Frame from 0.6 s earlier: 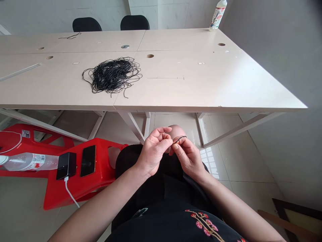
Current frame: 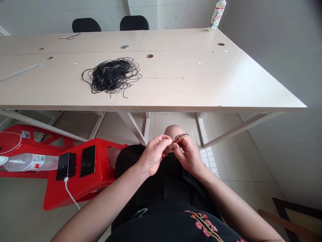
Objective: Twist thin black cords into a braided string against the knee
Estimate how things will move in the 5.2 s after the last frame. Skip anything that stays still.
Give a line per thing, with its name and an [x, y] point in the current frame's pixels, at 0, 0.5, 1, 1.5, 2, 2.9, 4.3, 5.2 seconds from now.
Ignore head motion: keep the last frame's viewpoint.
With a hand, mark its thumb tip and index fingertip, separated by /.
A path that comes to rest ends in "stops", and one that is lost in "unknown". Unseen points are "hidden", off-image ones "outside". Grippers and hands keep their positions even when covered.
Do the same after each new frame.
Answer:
thin black two-strand cord: [180, 136] [181, 137] [183, 143] [184, 159] [177, 150] [166, 145] [164, 137] [164, 140]
left hand: [172, 139]/[171, 143] [170, 133]/[167, 138] [169, 143]/[169, 146] [171, 165]/[169, 169] [161, 148]/[157, 153] [158, 147]/[155, 151] [154, 140]/[153, 142] [155, 141]/[153, 144]
right hand: [174, 144]/[175, 148] [202, 132]/[202, 138] unknown

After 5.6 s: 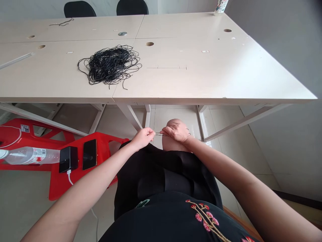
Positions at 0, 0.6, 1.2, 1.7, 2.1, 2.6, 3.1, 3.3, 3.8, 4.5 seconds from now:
thin black two-strand cord: [159, 134] [182, 148] [171, 141] [166, 132] [165, 129] [165, 126] [164, 125] [158, 125] [161, 127] [175, 148]
left hand: [156, 133]/[154, 136] [174, 148]/[172, 152] [166, 141]/[164, 143] [160, 132]/[158, 134] [159, 128]/[157, 130] [160, 126]/[157, 128] [158, 125]/[156, 127] [158, 126]/[156, 127] [160, 127]/[158, 129] [171, 147]/[169, 151]
right hand: [161, 132]/[165, 133] [184, 136]/[189, 139] [173, 130]/[178, 119] [165, 117]/[171, 108] [163, 114]/[169, 106] [162, 110]/[168, 107] [160, 110]/[162, 114] [156, 120]/[159, 122] [162, 127]/[163, 128] [180, 147]/[186, 152]

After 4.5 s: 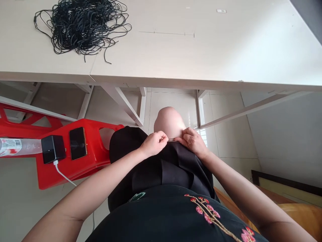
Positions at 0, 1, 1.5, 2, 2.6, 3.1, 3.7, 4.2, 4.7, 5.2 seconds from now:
thin black two-strand cord: [172, 140] [162, 129] [160, 120] [159, 115] [159, 113] [157, 110] [157, 110] [155, 109] [155, 107] [159, 106]
left hand: [167, 139]/[166, 143] [155, 129]/[153, 132] [153, 119]/[151, 123] [152, 115]/[150, 118] [151, 112]/[150, 115] [151, 109]/[150, 113] [149, 111]/[151, 113] [149, 109]/[150, 110] [150, 106]/[152, 103] [159, 108]/[158, 103]
right hand: [177, 139]/[183, 143] [166, 117]/[176, 106] [161, 105]/[170, 96] [159, 99]/[167, 92] [158, 96]/[164, 94] [156, 92]/[162, 102] [156, 93]/[162, 103] [156, 92]/[161, 99] [156, 91]/[160, 97] [159, 90]/[161, 97]

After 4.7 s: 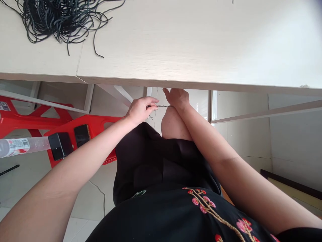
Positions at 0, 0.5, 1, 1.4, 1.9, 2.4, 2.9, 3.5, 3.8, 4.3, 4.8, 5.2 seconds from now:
thin black two-strand cord: [163, 106] [167, 106] [170, 107] [174, 107] [183, 122] [190, 151] [195, 155] [194, 166] [198, 165] [222, 159] [229, 161] [232, 168]
left hand: [157, 108]/[159, 103] [168, 111]/[167, 103] [172, 114]/[170, 104] [177, 109]/[179, 109] [182, 121]/[182, 121] [176, 155]/[174, 155] [183, 153]/[181, 153] [188, 164]/[185, 165] [185, 162]/[184, 159] [197, 176]/[197, 160] [221, 189]/[226, 182] [214, 172]/[218, 153]
right hand: [164, 87]/[169, 92] [169, 85]/[169, 93] [172, 85]/[170, 94] [179, 84]/[172, 92] [186, 126]/[182, 126] [207, 151]/[209, 155] [195, 160]/[187, 148] [204, 171]/[200, 156] [213, 174]/[207, 161] [268, 171]/[268, 135] [253, 172]/[253, 125] [267, 157]/[253, 126]

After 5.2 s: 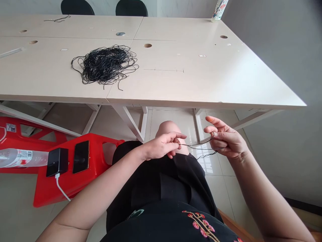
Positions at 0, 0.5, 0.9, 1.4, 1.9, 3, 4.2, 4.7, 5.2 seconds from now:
thin black two-strand cord: [196, 145] [198, 137] [199, 134] [199, 131] [180, 138] [172, 137] [185, 139] [179, 141] [177, 144]
left hand: [183, 143]/[188, 137] [187, 146]/[192, 144] [182, 135]/[186, 133] [181, 125]/[185, 130] [161, 127]/[164, 129] [172, 141]/[171, 141] [177, 144]/[176, 146] [166, 141]/[164, 143] [167, 145]/[165, 147]
right hand: [211, 134]/[202, 120] [209, 121]/[202, 117] [217, 118]/[206, 117] [216, 121]/[211, 119] [229, 147]/[230, 143] [176, 137]/[176, 142] [193, 133]/[194, 136] [195, 137]/[195, 138] [206, 134]/[208, 125]

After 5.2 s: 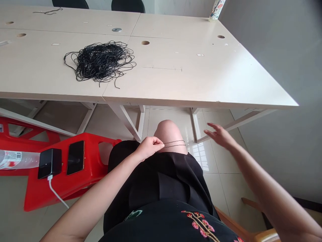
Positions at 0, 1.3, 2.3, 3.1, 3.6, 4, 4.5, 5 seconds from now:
thin black two-strand cord: [176, 143] [162, 140] [172, 142] [178, 145] [175, 140] [178, 141] [167, 144] [159, 136]
left hand: [165, 145]/[163, 146] [162, 139]/[162, 141] [165, 143]/[162, 144] [162, 143]/[160, 144] [177, 141]/[174, 142] [165, 142]/[165, 142] [160, 144]/[159, 144] [151, 136]/[150, 138]
right hand: [204, 133]/[206, 124] [164, 140]/[162, 141] [178, 137]/[174, 131] [247, 150]/[253, 156] [177, 143]/[173, 138] [194, 138]/[194, 141] [172, 141]/[178, 128] [164, 123]/[172, 114]

